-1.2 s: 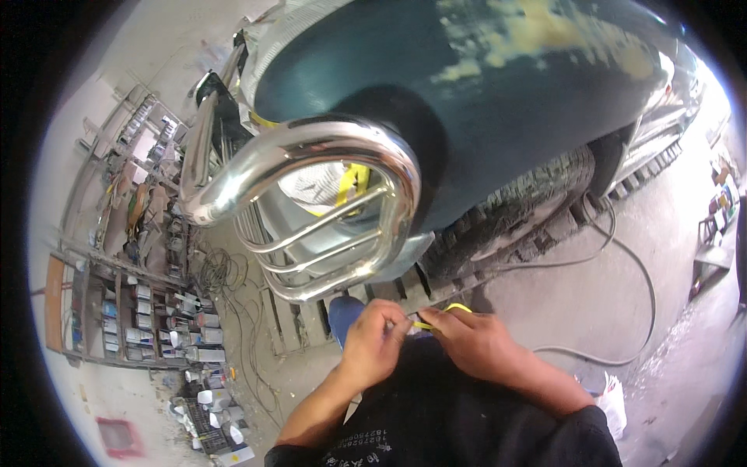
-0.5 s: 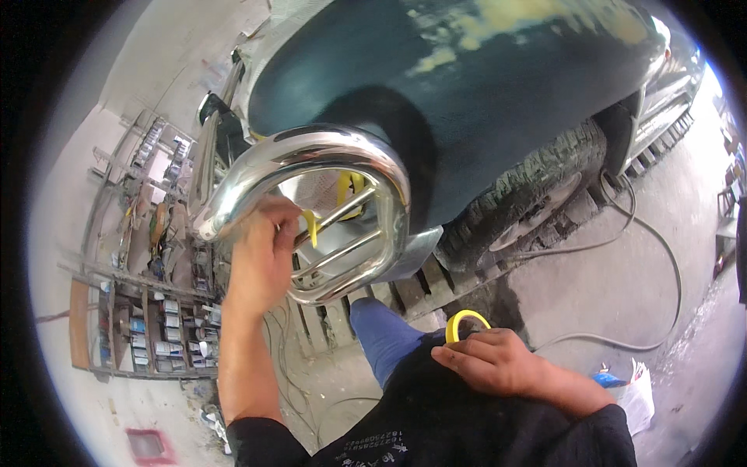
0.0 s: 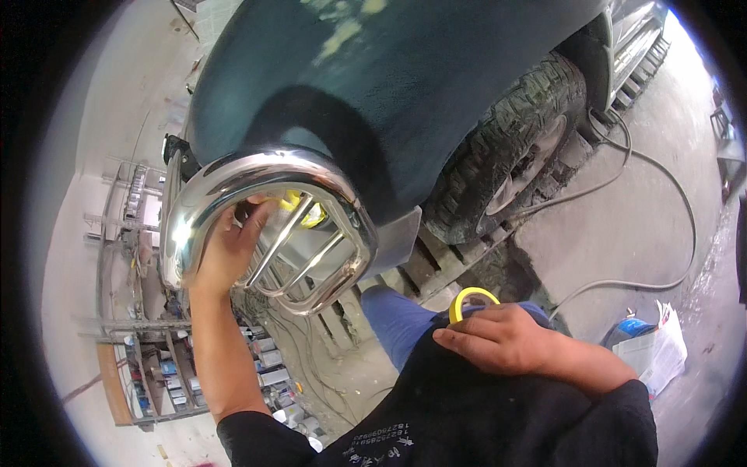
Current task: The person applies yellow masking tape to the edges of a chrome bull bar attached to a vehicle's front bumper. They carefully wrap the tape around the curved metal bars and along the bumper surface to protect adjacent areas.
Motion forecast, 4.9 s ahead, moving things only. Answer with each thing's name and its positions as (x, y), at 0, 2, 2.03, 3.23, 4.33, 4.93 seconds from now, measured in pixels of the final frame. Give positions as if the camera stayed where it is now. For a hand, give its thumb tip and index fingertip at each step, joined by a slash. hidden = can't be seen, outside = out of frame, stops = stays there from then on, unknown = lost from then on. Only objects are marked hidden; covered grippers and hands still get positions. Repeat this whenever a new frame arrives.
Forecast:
yellow masking tape roll: (474, 307) (465, 295) (465, 294) (463, 298) (469, 304) (445, 305)
left hand: (269, 206)/(261, 196) (292, 191)/(290, 176) (295, 189)/(292, 176) (296, 186)/(290, 162) (303, 179)/(286, 171) (404, 324)/(384, 301)
right hand: (464, 349)/(440, 334) (457, 332)/(436, 316) (457, 332)/(436, 315) (457, 325)/(446, 317) (466, 332)/(448, 325) (459, 327)/(436, 298)

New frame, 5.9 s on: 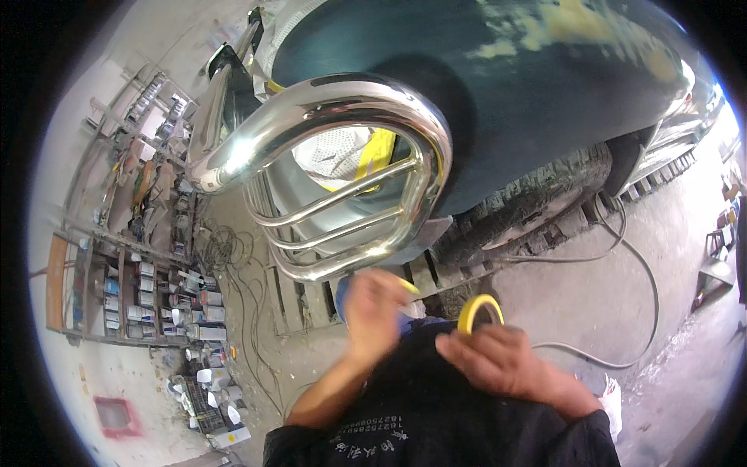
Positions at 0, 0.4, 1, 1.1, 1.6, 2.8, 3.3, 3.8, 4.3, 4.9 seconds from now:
yellow masking tape roll: (481, 315) (478, 315) (481, 308) (480, 307) (487, 305) (485, 298) (482, 301) (488, 308) (490, 313) (492, 320)
left hand: (388, 280)/(384, 284) (389, 280)/(369, 272) (412, 250)/(383, 241) (410, 248)/(381, 238) (339, 263)/(324, 251) (354, 139)/(347, 126) (357, 113)/(355, 97) (334, 134)/(343, 109) (361, 140)/(351, 108) (363, 147)/(343, 125)
right hand: (465, 362)/(444, 342) (469, 344)/(455, 332) (468, 332)/(459, 322) (468, 331)/(459, 321) (472, 329)/(465, 319) (473, 322)/(466, 312) (471, 324)/(465, 314) (475, 331)/(471, 321) (478, 336)/(473, 325) (478, 342)/(475, 335)

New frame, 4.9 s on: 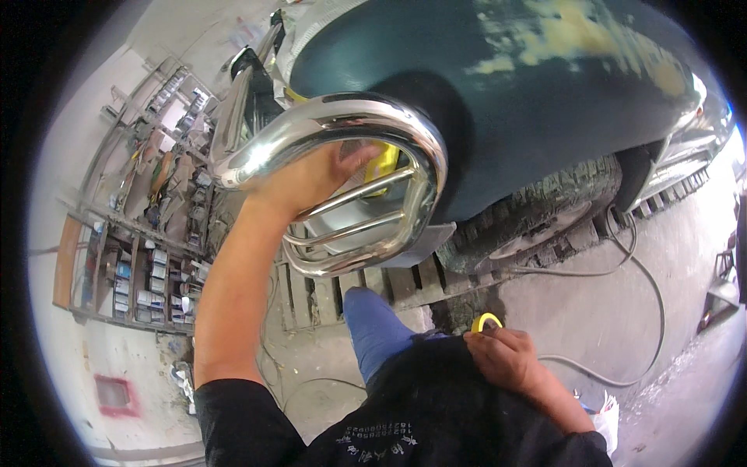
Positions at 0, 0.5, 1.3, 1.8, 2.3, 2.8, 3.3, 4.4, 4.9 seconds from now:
yellow masking tape roll: (488, 326) (440, 320) (275, 322) (179, 226) (240, 21) (251, 60) (273, 34) (276, 66) (272, 81)
left hand: (373, 154)/(356, 132) (315, 307)/(308, 300) (281, 353)/(283, 352) (246, 280)/(252, 272) (257, 204)/(275, 201) (287, 165)/(335, 165) (288, 147)/(339, 156) (317, 119)/(336, 117) (310, 111)/(328, 104)
right hand: (473, 346)/(469, 338) (432, 344)/(419, 332) (280, 346)/(268, 333) (178, 255)/(165, 217) (217, 29)/outside (221, 41)/(249, 5) (259, 30)/(268, 3) (290, 95)/(256, 90) (290, 95)/(253, 91)

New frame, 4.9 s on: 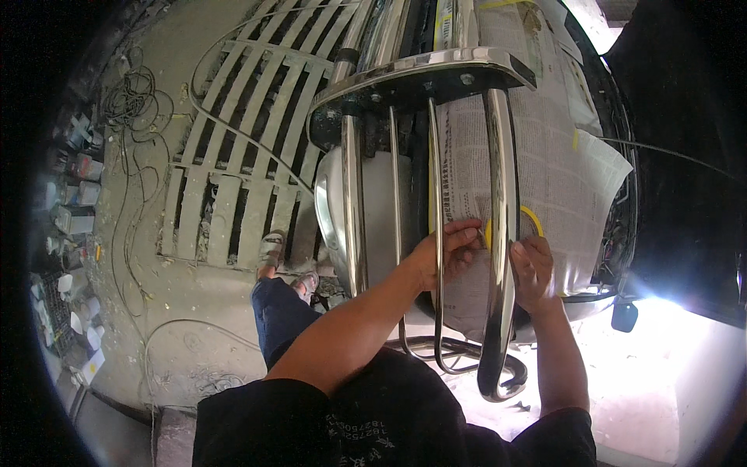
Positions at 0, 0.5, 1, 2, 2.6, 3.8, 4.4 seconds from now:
yellow masking tape roll: (515, 231) (512, 230) (523, 224) (534, 251) (539, 253) (556, 252) (558, 257)
left hand: (473, 232)/(477, 223) (472, 233)/(475, 225) (467, 228)/(471, 231) (422, 243)/(433, 246) (421, 249)/(430, 249) (438, 260)/(446, 252) (441, 263)/(435, 267)
right hand: (503, 257)/(510, 243) (500, 256)/(510, 235) (509, 259)/(511, 232) (530, 252)/(527, 210) (532, 258)/(529, 220) (551, 255)/(552, 222) (549, 262)/(550, 228)

